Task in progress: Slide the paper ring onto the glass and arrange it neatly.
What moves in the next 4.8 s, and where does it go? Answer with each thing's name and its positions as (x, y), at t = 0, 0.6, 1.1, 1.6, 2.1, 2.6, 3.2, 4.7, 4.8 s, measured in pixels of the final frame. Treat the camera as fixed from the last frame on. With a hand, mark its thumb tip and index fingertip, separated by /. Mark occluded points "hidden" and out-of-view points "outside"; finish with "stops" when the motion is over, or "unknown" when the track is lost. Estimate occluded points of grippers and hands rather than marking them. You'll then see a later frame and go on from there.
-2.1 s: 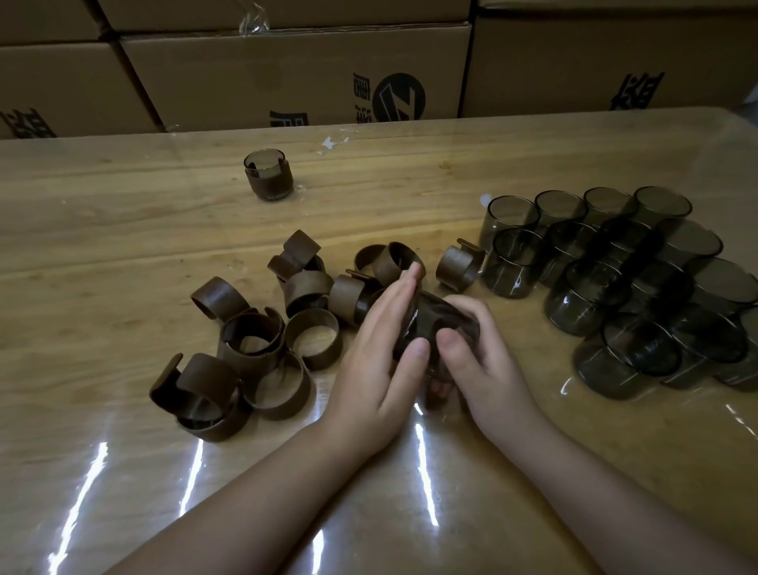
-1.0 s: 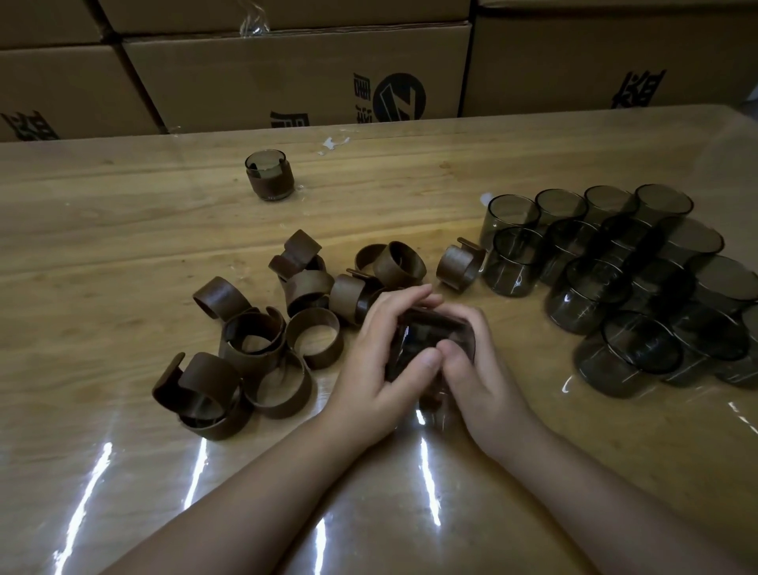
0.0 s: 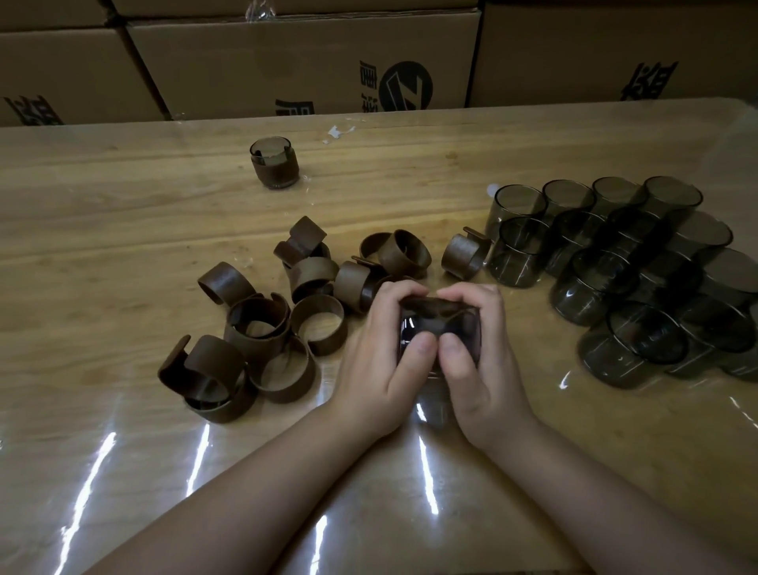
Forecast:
smoky gray glass cup: (438, 336) (439, 327) (437, 333) (444, 315) (439, 306) (435, 326) (426, 314) (426, 277) (438, 287)
brown paper ring: (465, 254) (465, 254) (465, 254) (465, 254) (465, 254) (465, 254) (465, 254) (487, 307) (490, 308)
left hand: (430, 321)/(432, 286) (462, 332)/(436, 284) (427, 290)/(447, 302) (447, 311)/(437, 273) (454, 329)/(424, 272) (449, 313)/(433, 279) (452, 345)/(419, 256) (433, 314)/(435, 303) (449, 321)/(436, 288)
right hand: (438, 328)/(435, 288) (470, 307)/(437, 290) (445, 339)/(439, 280) (459, 309)/(444, 266) (477, 308)/(453, 261) (456, 317)/(445, 262) (472, 286)/(460, 258) (482, 288)/(463, 268) (486, 289)/(470, 268)

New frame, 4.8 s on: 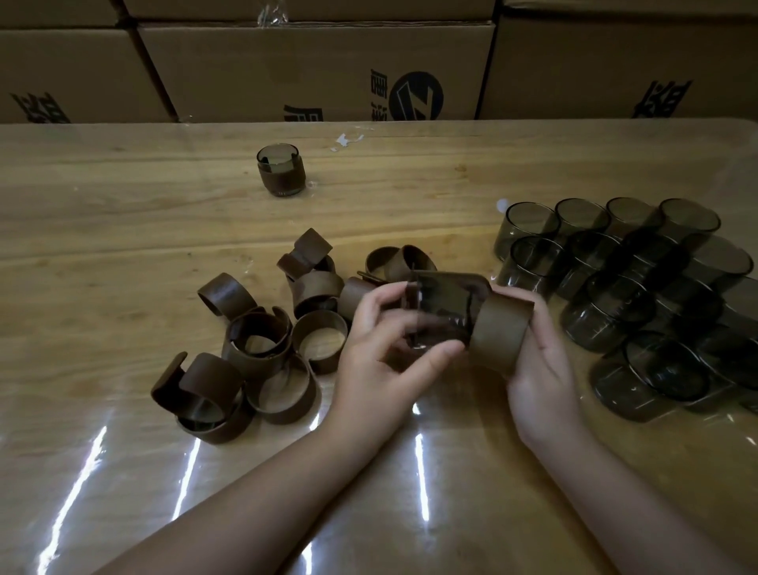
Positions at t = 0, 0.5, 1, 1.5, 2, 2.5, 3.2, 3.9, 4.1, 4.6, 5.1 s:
smoky gray glass cup: (448, 311) (442, 339) (438, 335) (441, 334) (440, 335) (442, 338) (450, 339) (449, 336) (453, 341) (429, 337) (454, 315)
brown paper ring: (501, 333) (475, 357) (455, 345) (455, 342) (452, 337) (456, 344) (447, 339) (447, 330) (449, 330) (429, 330) (454, 316)
left hand: (458, 348)/(445, 311) (490, 399)/(424, 283) (479, 377)/(432, 283) (474, 359)/(433, 287) (455, 358)/(433, 289) (459, 366)/(433, 291) (453, 347)/(429, 281) (426, 303)/(453, 296) (434, 318)/(453, 299) (432, 328)/(413, 304) (431, 324)/(423, 275)
right hand: (497, 312)/(481, 291) (505, 328)/(476, 292) (477, 342)/(454, 299) (496, 326)/(466, 279) (490, 332)/(470, 285) (505, 325)/(458, 293) (495, 318)/(456, 293) (483, 317)/(443, 289) (486, 318)/(449, 285) (441, 370)/(437, 306) (482, 316)/(427, 298)

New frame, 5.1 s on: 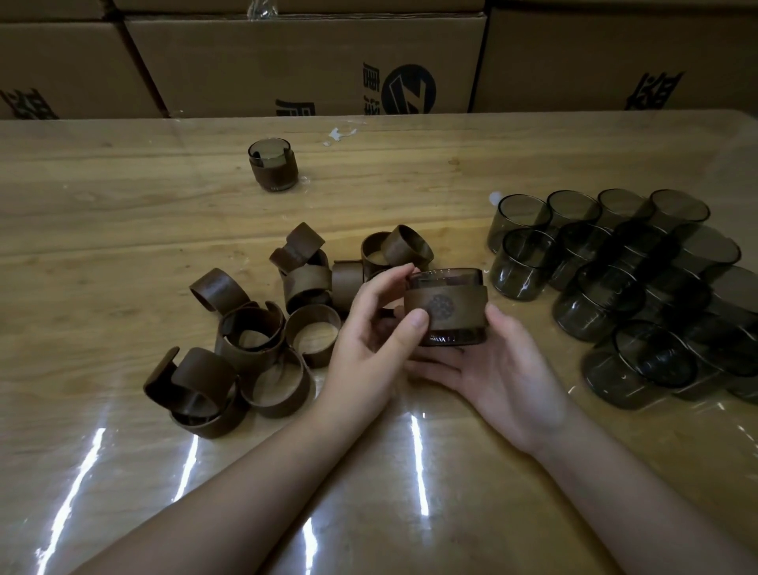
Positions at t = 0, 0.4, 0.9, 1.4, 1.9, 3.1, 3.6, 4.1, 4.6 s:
smoky gray glass cup: (447, 307) (450, 314) (455, 320) (451, 314) (450, 313) (454, 303) (449, 301) (443, 313) (330, 150)
brown paper ring: (447, 308) (450, 314) (455, 320) (451, 313) (449, 312) (454, 302) (449, 300) (443, 317) (333, 158)
left hand: (423, 315)/(415, 268) (440, 314)/(433, 282) (439, 314)/(436, 287) (445, 314)/(437, 282) (444, 336)/(438, 271) (445, 343)/(426, 271) (444, 335)/(422, 269) (444, 313)/(425, 276) (346, 159)/(311, 96)
right hand: (474, 307)/(420, 291) (480, 299)/(416, 288) (487, 297)/(419, 289) (491, 296)/(416, 287) (460, 318)/(456, 262) (482, 297)/(428, 285) (467, 304)/(425, 286) (463, 310)/(426, 283) (465, 309)/(422, 297)

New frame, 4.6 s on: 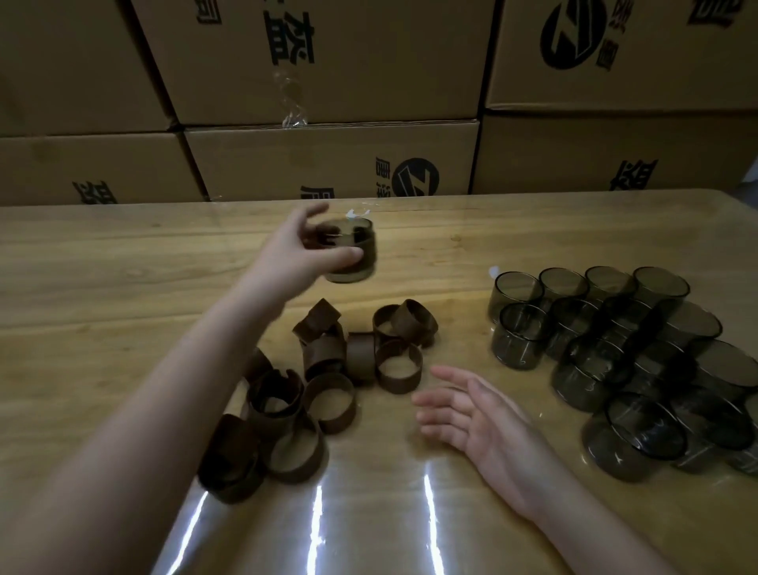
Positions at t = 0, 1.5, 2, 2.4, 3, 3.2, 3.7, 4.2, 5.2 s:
smoky gray glass cup: (348, 249) (334, 238) stops
brown paper ring: (351, 255) (336, 244) stops
smoky gray glass cup: (521, 336) (521, 336) (521, 336) (521, 336) (523, 337) (501, 332) (450, 374) (432, 371) (417, 347)
left hand: (360, 251)/(333, 200) (338, 242)/(331, 240) (335, 244)/(328, 238) (356, 231)/(354, 223) (481, 411)/(488, 425) (442, 401)/(455, 410) (457, 404)/(430, 354) (390, 362)/(447, 385) (436, 391)/(392, 342)
right hand: (463, 382)/(426, 368) (460, 392)/(419, 384) (461, 385)/(422, 381) (457, 384)/(442, 375) (499, 384)/(494, 354) (500, 378)/(483, 353) (507, 380)/(488, 408) (460, 395)/(451, 345) (451, 401)/(449, 343)

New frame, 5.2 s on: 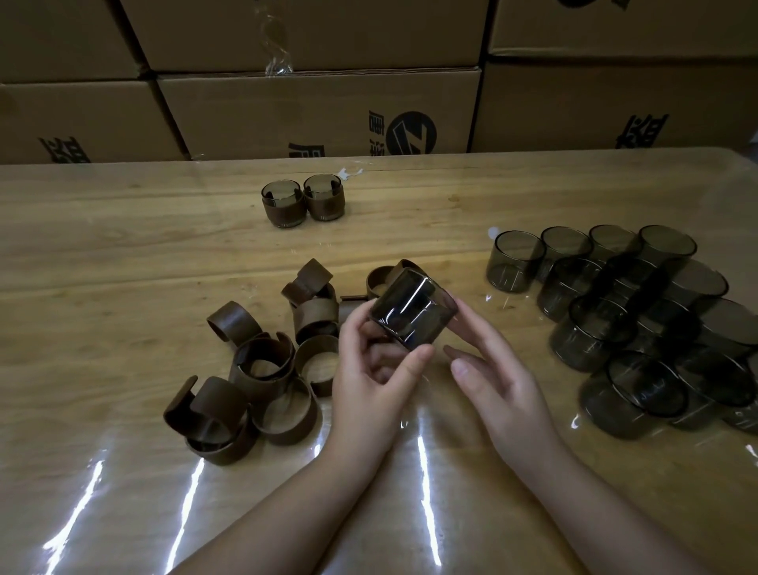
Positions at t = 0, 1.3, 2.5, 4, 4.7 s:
smoky gray glass cup: (413, 307) (387, 303) (401, 328) (434, 342) (463, 331)
left hand: (433, 350)/(387, 301) (388, 324)/(386, 303) (368, 322)/(406, 327) (406, 341)/(415, 310) (443, 363)/(419, 302)
right hand: (449, 361)/(447, 301) (441, 367)/(427, 314) (446, 358)/(424, 321) (436, 375)/(454, 314) (473, 356)/(483, 306)

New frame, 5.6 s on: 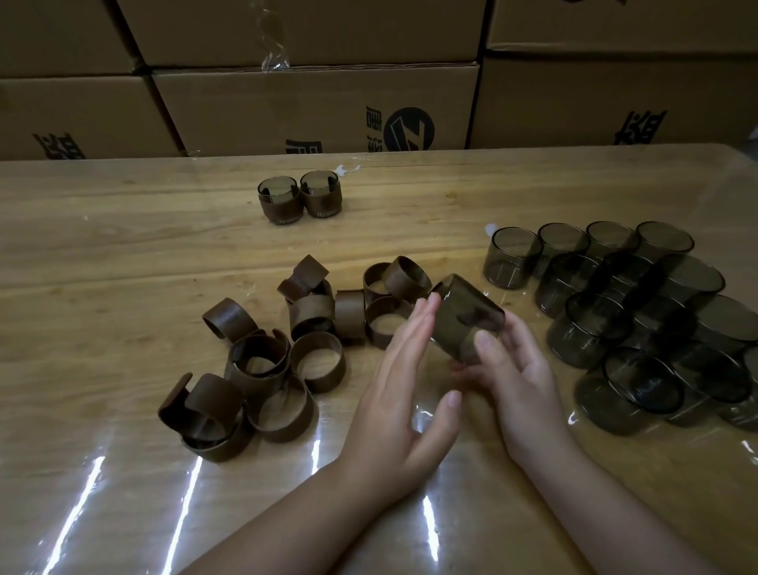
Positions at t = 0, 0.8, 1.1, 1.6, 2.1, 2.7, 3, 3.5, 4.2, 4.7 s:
smoky gray glass cup: (464, 319) (431, 373) (420, 370) (419, 381) (453, 381) (448, 369) (442, 359) (432, 358) (413, 346) (416, 347)
left hand: (453, 375)/(426, 307) (431, 362)/(426, 311) (415, 350)/(423, 315) (414, 349)/(426, 333) (470, 382)/(449, 329) (447, 362)/(450, 306) (433, 347)/(454, 339) (395, 319)/(451, 328) (440, 372)/(408, 312) (435, 364)/(412, 306)
right hand: (459, 336)/(467, 310) (450, 375)/(429, 351) (416, 404)/(428, 330) (413, 410)/(423, 343) (473, 364)/(438, 345) (464, 363)/(441, 324) (444, 374)/(462, 295) (417, 394)/(389, 352) (498, 315)/(473, 294) (435, 292)/(426, 268)

